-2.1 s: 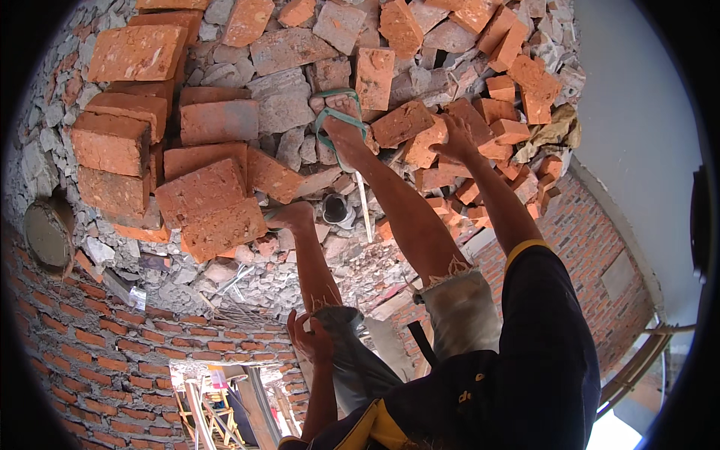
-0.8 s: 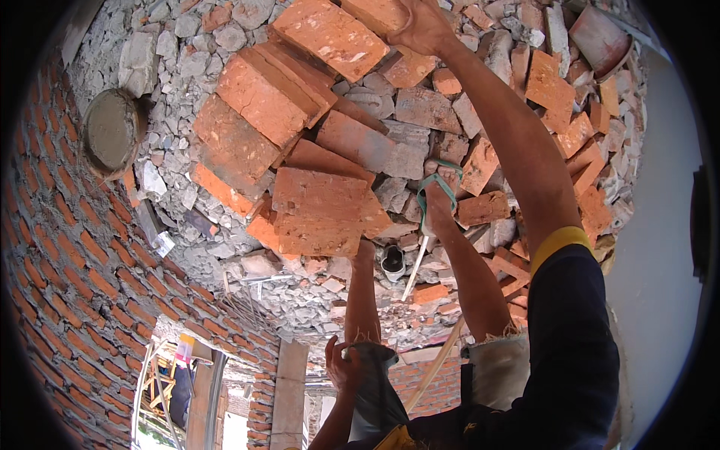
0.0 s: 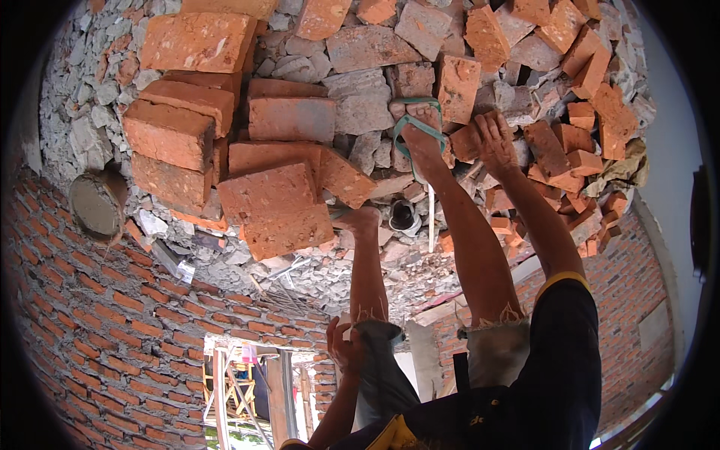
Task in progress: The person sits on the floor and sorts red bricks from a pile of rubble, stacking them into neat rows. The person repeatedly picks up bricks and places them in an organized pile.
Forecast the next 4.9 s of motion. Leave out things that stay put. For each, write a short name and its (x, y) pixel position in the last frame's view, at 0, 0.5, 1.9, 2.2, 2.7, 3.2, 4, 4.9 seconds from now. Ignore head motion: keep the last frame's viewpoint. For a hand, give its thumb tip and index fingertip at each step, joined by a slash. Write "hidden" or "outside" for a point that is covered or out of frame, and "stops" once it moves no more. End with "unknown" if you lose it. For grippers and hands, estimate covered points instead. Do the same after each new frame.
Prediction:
dark reddish-brown brick: (472, 141) (479, 81) outside stops
brick with dark scorch mark: (546, 148) hidden (543, 134) (540, 141) (356, 10) outside outside outside
left hand: (354, 330)/(349, 325) (361, 323)/(356, 319) (342, 330)/(338, 327) (349, 328)/(345, 324) (367, 321)/(364, 318) (372, 320)/(368, 317) (360, 321)/(356, 318) (345, 321)/(341, 318)
right hand: (482, 145)/(473, 123) (488, 106)/(501, 63) (526, 146)/(541, 119) (533, 157)/(552, 135) (375, 51)/outside (234, 14)/outside outside (588, 176)/(598, 160)

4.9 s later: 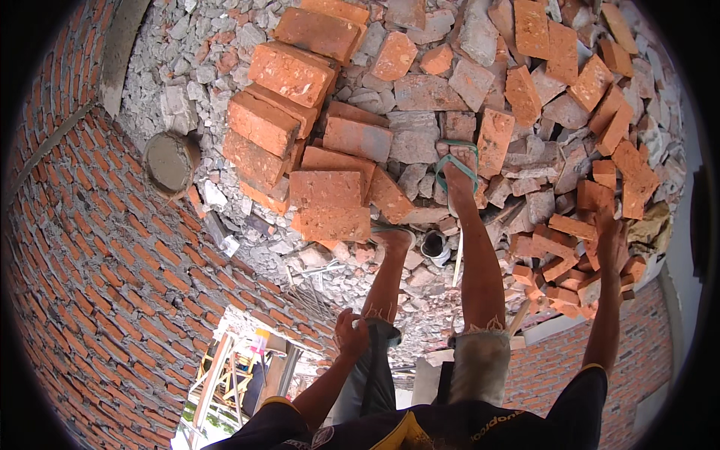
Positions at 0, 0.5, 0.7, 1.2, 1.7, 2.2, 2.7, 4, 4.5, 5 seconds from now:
long orange brick: (596, 199) (354, 74) (274, 85) stops
light orange speckled brick: (573, 227) (573, 227) (573, 227) (573, 227) (565, 183) (380, 33) (309, 27) stops
left hand: (360, 320)/(357, 317) (376, 321)/(373, 320) (383, 323)/(380, 321) (372, 324)/(370, 321) (362, 325)/(359, 322) (375, 324)/(372, 322) (383, 323)/(380, 322) (335, 300)/(335, 282) (276, 296)/(280, 288) (280, 297)/(286, 285)
right hand: (607, 233)/(618, 218) (403, 96)/(406, 92) (315, 116)/(335, 97) (461, 146)/(489, 124) (554, 189)/(556, 187) (407, 72)/(428, 32) (399, 63)/(388, 36) (545, 319)/(554, 306) (531, 404)/(538, 395) unknown

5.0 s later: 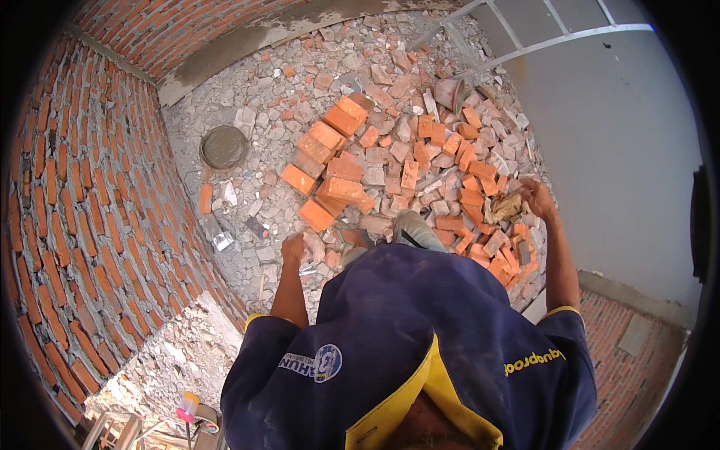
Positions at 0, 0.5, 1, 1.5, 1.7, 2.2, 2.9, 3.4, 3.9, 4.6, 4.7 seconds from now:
left hand: (300, 234)/(300, 234) (302, 253)/(300, 252) (319, 273)/(315, 272) (334, 264)/(330, 262) (347, 260)/(342, 260) (327, 265)/(318, 263) (315, 227)/(312, 225) (334, 215)/(330, 216) (334, 219)/(328, 222) (354, 220)/(337, 221) (358, 206)/(344, 198)
right hand: (521, 190)/(521, 181) (520, 243)/(522, 230) (426, 360)/(427, 357) (420, 349)/(419, 345) (421, 353)/(420, 349) (416, 356)/(418, 354) (474, 289)/(475, 285) (459, 304)/(459, 302) (483, 255)/(482, 249) (475, 203)/(472, 196) (458, 189)/(456, 180)

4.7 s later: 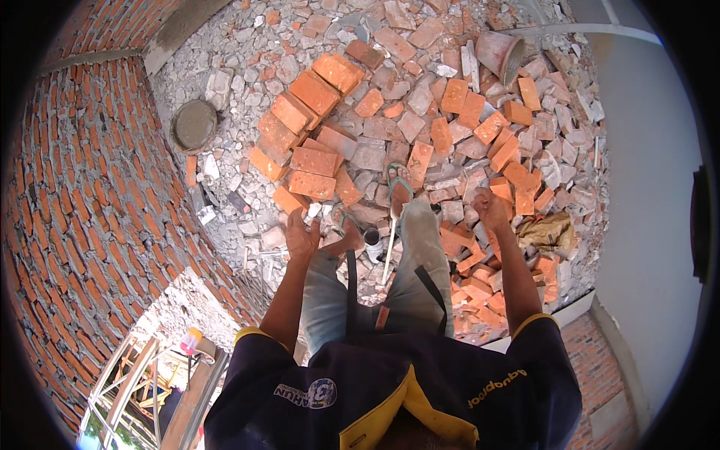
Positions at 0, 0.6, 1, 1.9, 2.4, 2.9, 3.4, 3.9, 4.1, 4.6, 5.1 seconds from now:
pointed broken orange brick: (369, 102) (369, 102) (369, 102) (394, 54) (377, 22) stops
flat mortar-covered brick: (382, 128) (382, 128) (382, 128) (382, 128) (382, 127) (381, 126) (381, 125) (408, 77) (413, 34) (428, 47) (428, 47)
small orange brick fragment: (394, 110) (394, 110) (394, 110) (394, 110) (394, 110) (394, 110) (394, 110) (394, 110) (394, 110) (390, 107) (388, 58)
left hand: (315, 220)/(300, 207) (320, 179)/(315, 158) (319, 178)/(314, 158) (320, 177)/(313, 158) (325, 173)/(319, 154) (329, 169)/(323, 151) (324, 175)/(317, 155) (322, 178)/(315, 158) stops
right hand: (473, 206)/(474, 191) (404, 142)/(395, 134) (386, 112)/(374, 103) (386, 65)/(400, 44) (374, 127)/(369, 114) (376, 125)/(369, 109) (384, 131)/(376, 114) (406, 76)/(418, 69) (411, 61)/(422, 50) (394, 104)/(397, 90) (393, 51)/(397, 52)

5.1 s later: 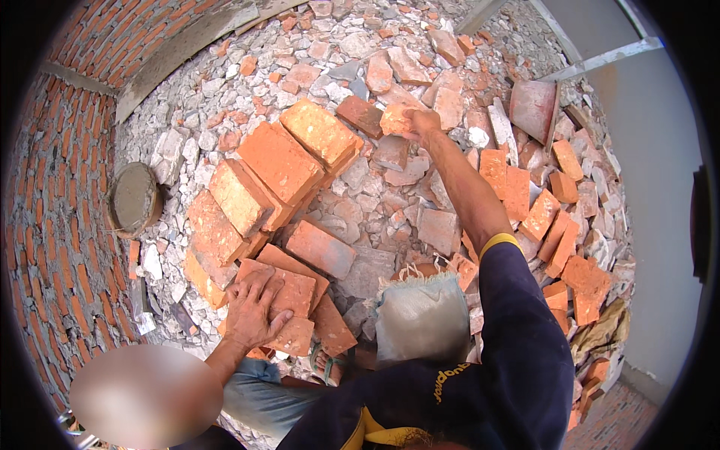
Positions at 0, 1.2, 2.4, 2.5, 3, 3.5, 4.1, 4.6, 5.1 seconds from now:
small orange brick fragment: (398, 119) (346, 109) stops
orange pitted brick: (493, 170) (493, 173) (347, 204) (348, 204) (351, 205) (351, 205) (351, 205) (351, 205) hidden
broken orange half brick: (476, 237) (476, 237) (476, 237) (476, 237) (476, 237) (475, 218) (405, 101) stops
smooth red-orange brick: (516, 192) (516, 192) (516, 192) (516, 192) (516, 192) (516, 192) (516, 192) (501, 188) (337, 204)
right hand: (403, 112)/(407, 115) (453, 176)/(477, 169) (359, 229)/(359, 202) (359, 229)/(358, 204) (423, 222)/(435, 202) (474, 208)/(485, 207) (470, 145)/(481, 134) (493, 203)/(510, 184) (343, 228)/(342, 203)

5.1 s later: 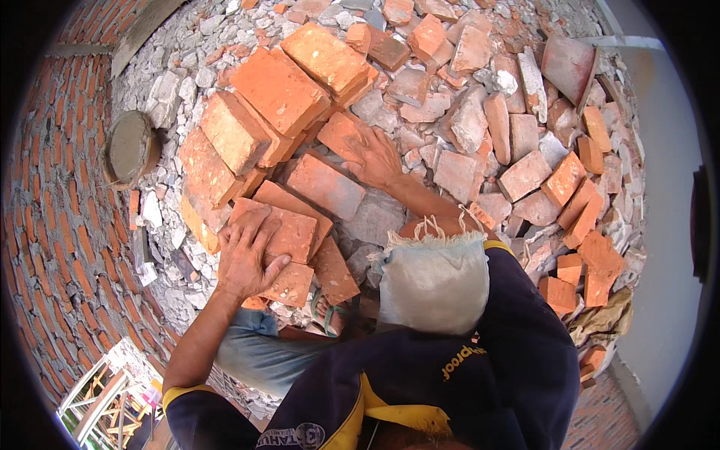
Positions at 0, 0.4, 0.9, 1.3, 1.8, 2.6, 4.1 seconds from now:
smooth red-orange brick: (345, 138) (361, 138) stops
orange brick with white flecks: (565, 179) (572, 170) (567, 174) (502, 154) (345, 154) stops
brick chunk with white plaster: (524, 175) (524, 175) (524, 175) (524, 175) (524, 175) (522, 167) (452, 54)
plain orange brick: (577, 204) (577, 204) (577, 204) (577, 204) (577, 204) (577, 204) (517, 176)
right hand: (352, 165)/(351, 138) (542, 165)/(562, 163) (551, 175)/(568, 196) (512, 179)/(522, 170) (437, 160)/(465, 141) (536, 174)/(523, 156) (521, 188)/(533, 164)

